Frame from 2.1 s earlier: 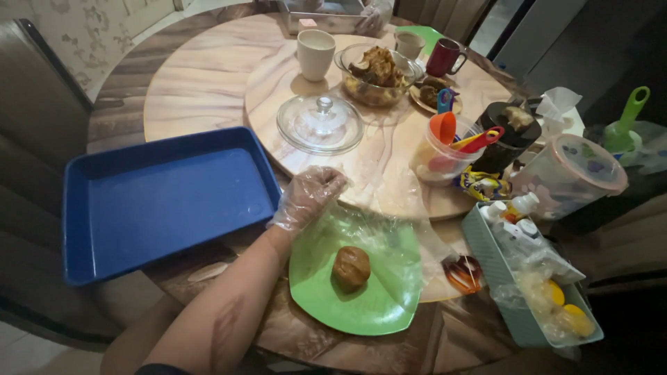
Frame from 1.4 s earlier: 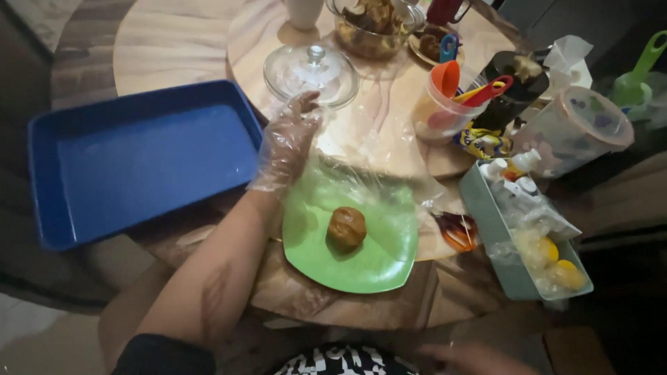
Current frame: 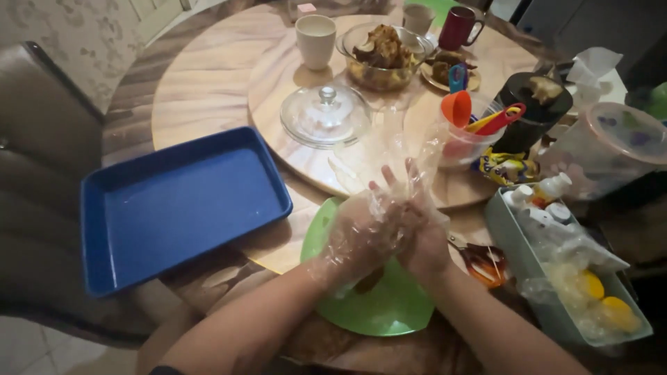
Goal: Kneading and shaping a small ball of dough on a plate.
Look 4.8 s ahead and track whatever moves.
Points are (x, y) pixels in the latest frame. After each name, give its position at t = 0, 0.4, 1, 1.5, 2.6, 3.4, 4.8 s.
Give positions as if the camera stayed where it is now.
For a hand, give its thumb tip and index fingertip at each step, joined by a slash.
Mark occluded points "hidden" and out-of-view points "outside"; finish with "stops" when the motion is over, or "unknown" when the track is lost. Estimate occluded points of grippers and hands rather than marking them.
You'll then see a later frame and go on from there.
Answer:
left hand: (405, 238)/(404, 211) (422, 253)/(424, 240) (397, 258)/(400, 243) (365, 256)/(355, 255) (399, 265)/(371, 256) (317, 268)/(319, 228) (327, 260)/(339, 259)
right hand: (404, 197)/(403, 174) (459, 174)/(425, 147) (522, 171)/(471, 133) (494, 179)/(439, 150) (467, 171)/(417, 151) (449, 191)/(388, 179) (468, 169)/(412, 172)

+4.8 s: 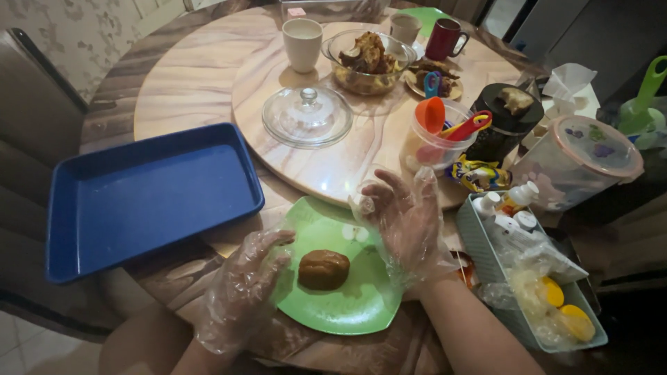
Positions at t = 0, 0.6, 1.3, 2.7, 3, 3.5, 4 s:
left hand: (284, 257)/(287, 253) (258, 251)/(277, 248) (267, 256)/(282, 252) (294, 255)/(299, 245) stops

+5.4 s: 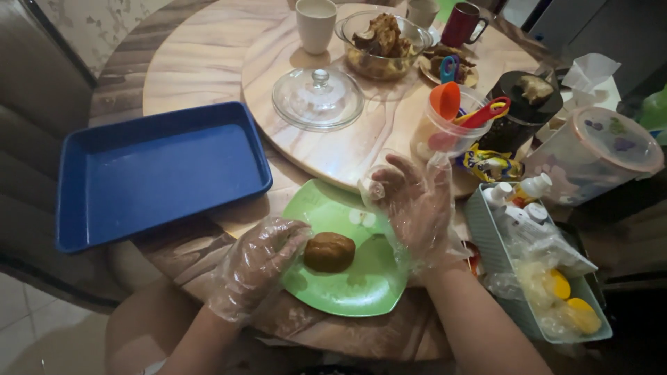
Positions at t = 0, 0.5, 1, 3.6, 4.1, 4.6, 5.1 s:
left hand: (306, 234)/(304, 234) (303, 237)/(306, 232) (294, 243)/(299, 224) outside/(132, 351) unknown

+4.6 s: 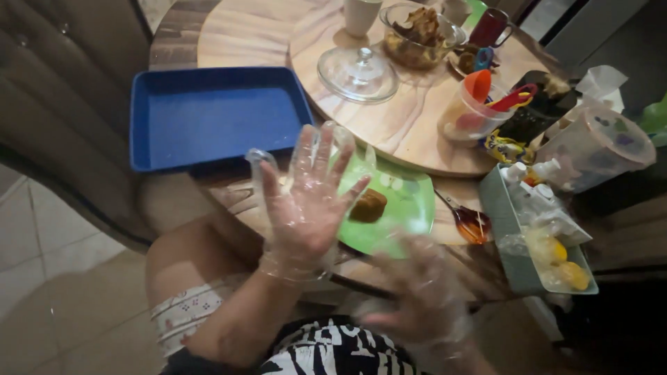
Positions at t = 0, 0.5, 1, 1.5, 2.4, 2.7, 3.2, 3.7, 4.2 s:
brown dough ball: (367, 205) (367, 205) (367, 205) (357, 206) (354, 209) (362, 200) (363, 196) stops
left hand: (260, 161)/(308, 128) (293, 197)/(320, 146) (251, 186)/(272, 132) (337, 188)/(333, 158) (347, 184)/(342, 164) (351, 184)/(348, 166) (350, 186)/(348, 168) (351, 186)/(350, 169) (352, 194)/(349, 173)
right hand: (400, 317)/(401, 251) (338, 268)/(338, 265) (371, 275)/(346, 256) (345, 219)/(339, 204) (353, 198)/(352, 199) (347, 207)/(358, 199) (348, 202)/(362, 199) (348, 208)/(361, 201) (346, 199)/(354, 188)

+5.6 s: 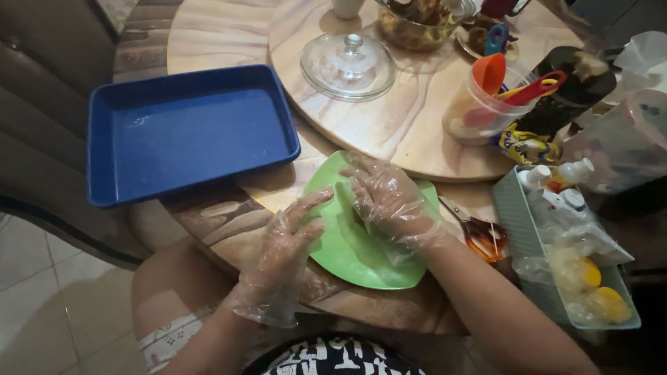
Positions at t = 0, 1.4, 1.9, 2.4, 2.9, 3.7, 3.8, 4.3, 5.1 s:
brown dough ball: (367, 211) (370, 211) (366, 202) (366, 203) (364, 211) (357, 216) (358, 216) (366, 208) (375, 200)
right hand: (353, 186)/(344, 174) (365, 177)/(354, 159) (339, 216)/(345, 171) (342, 217)/(342, 176) (338, 218)/(353, 191) (352, 213)/(359, 217) (352, 212)/(359, 215) (348, 205)/(356, 211) (363, 187)/(362, 186)

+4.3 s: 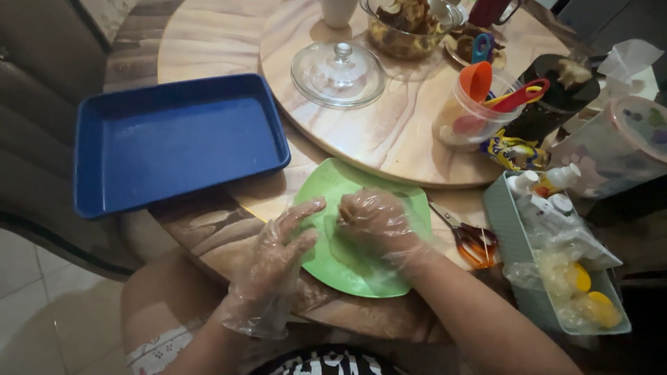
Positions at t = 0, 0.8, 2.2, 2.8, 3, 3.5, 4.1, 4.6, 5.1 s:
left hand: (324, 235)/(326, 204) (316, 224)/(321, 200) (313, 232)/(317, 204) (315, 229)/(319, 204) (320, 234)/(324, 209) (319, 239)/(324, 208) (322, 237)/(325, 209) (330, 248)/(332, 223) (323, 239)/(327, 213)
right hand: (337, 212)/(345, 219) (350, 194)/(349, 194) (336, 226)/(348, 223) (331, 228)/(350, 216) (324, 223)/(352, 217) (340, 210)/(346, 216) (332, 199)/(347, 210) (330, 202)/(341, 189) (361, 177)/(362, 165)

